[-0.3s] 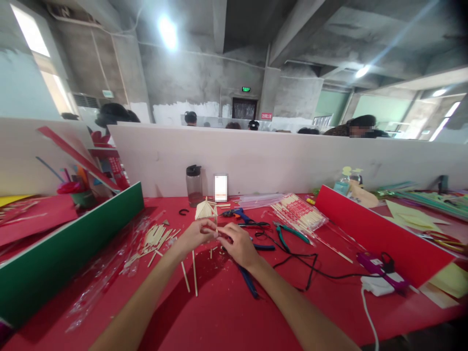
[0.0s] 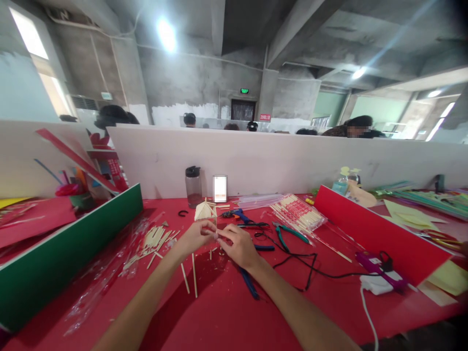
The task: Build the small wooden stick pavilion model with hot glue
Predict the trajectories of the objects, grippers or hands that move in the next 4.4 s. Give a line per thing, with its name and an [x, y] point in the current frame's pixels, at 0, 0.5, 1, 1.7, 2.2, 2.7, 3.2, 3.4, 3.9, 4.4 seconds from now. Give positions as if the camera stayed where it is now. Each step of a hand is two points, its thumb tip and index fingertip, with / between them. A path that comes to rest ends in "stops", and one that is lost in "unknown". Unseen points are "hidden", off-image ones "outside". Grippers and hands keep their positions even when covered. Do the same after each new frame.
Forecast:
blue hot glue gun: [237, 214] [237, 214] [237, 213] [246, 202] [242, 214] [236, 220] [232, 222] stops
short wooden stick piece: [216, 234] [212, 222] [198, 213] hidden hidden hidden hidden hidden hidden hidden
left hand: [219, 236]/[217, 233] [215, 226]/[212, 225] [198, 214]/[198, 213] [200, 220]/[204, 216] [200, 219]/[204, 218] [201, 219]/[204, 213] unknown
right hand: [219, 239]/[215, 233] [247, 219]/[245, 214] [242, 217]/[243, 214] [248, 218]/[246, 216] [236, 220]/[236, 224] [233, 222]/[236, 227] [228, 226]/[234, 228] stops

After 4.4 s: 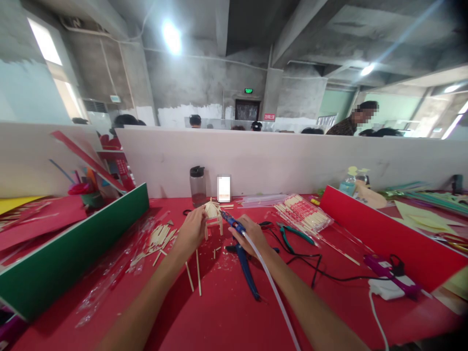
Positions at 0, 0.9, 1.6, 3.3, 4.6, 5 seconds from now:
blue hot glue gun: [235, 223] [235, 225] [237, 224] hidden [254, 205] [245, 210]
left hand: [207, 218]/[209, 212] [206, 217]/[209, 211] [206, 218]/[209, 211] [203, 218]/[208, 213] [194, 212]/[196, 211] [195, 212]/[197, 210]

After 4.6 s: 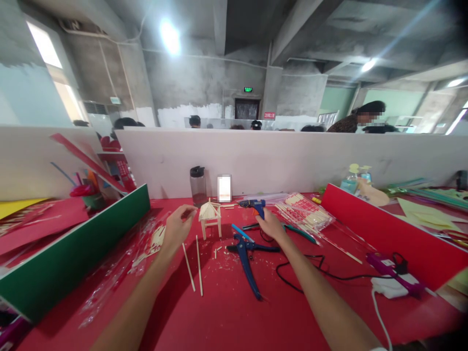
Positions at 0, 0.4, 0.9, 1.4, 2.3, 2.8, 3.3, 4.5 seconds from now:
blue hot glue gun: [255, 205] [246, 210] [240, 211] [247, 213] stops
short wooden stick piece: [195, 211] [196, 209] [203, 211] [214, 218] [216, 218] [223, 219] [221, 217] hidden
left hand: [195, 212]/[196, 211] [196, 212]/[198, 210] [204, 213]/[204, 215] [213, 216]/[211, 218] [213, 217]/[213, 217] [208, 221]/[204, 204] [209, 220]/[204, 204] [212, 221]/[208, 207]
right hand: [257, 216]/[258, 215] [248, 217]/[253, 212] [238, 216]/[239, 207] [218, 222]/[214, 221] [221, 223]/[217, 220] [225, 221]/[221, 220] stops

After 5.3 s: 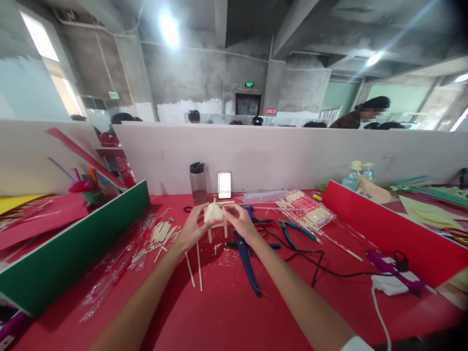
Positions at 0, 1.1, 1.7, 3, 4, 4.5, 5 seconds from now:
wooden stick pavilion model: [214, 214] [213, 215] [213, 215] [206, 208] stops
short wooden stick piece: [215, 250] [215, 250] [215, 250] [215, 250] [214, 246] [218, 219] [219, 220]
left hand: [213, 219]/[209, 204] [214, 223]/[210, 204] [214, 224]/[210, 204] [204, 215]/[201, 201] [193, 208]/[192, 205] [211, 222]/[215, 218] [220, 220]/[222, 221]
right hand: [226, 212]/[224, 208] [222, 215]/[223, 214] [224, 213]/[223, 214] [231, 218]/[229, 219] [214, 244]/[213, 245] [220, 222]/[219, 221] [220, 224]/[225, 222]

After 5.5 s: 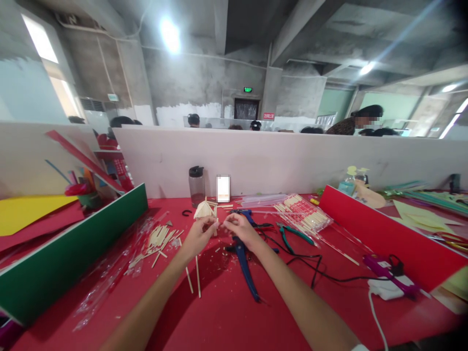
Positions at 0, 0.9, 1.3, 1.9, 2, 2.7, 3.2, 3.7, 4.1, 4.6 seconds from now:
dark blue cutting pliers: [241, 252] [240, 250] [239, 234] [229, 237] [228, 236] [227, 233] [226, 232] stops
right hand: [225, 222]/[228, 222] [241, 265]/[247, 246] [237, 234]/[235, 234] [228, 237]/[226, 239] [228, 237]/[225, 239] [228, 237]/[225, 239] [227, 237]/[226, 240] stops

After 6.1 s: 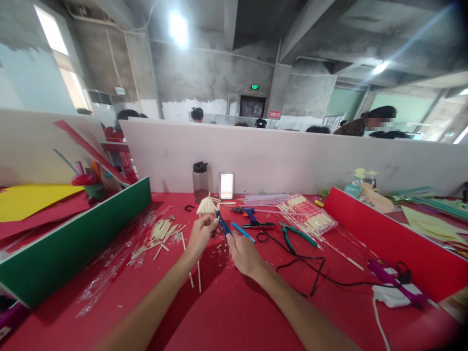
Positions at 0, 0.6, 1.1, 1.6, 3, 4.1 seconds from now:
dark blue cutting pliers: [224, 227] [224, 228] [231, 222] [234, 235] [233, 247] [234, 245]
light blue utility knife: [243, 232] [243, 232] [243, 232] [243, 232] [243, 232] [240, 219]
right hand: [228, 235]/[225, 243] [228, 234]/[223, 244] [236, 226]/[229, 234] [238, 246]/[242, 233] [224, 256]/[235, 238] [248, 230]/[244, 223]

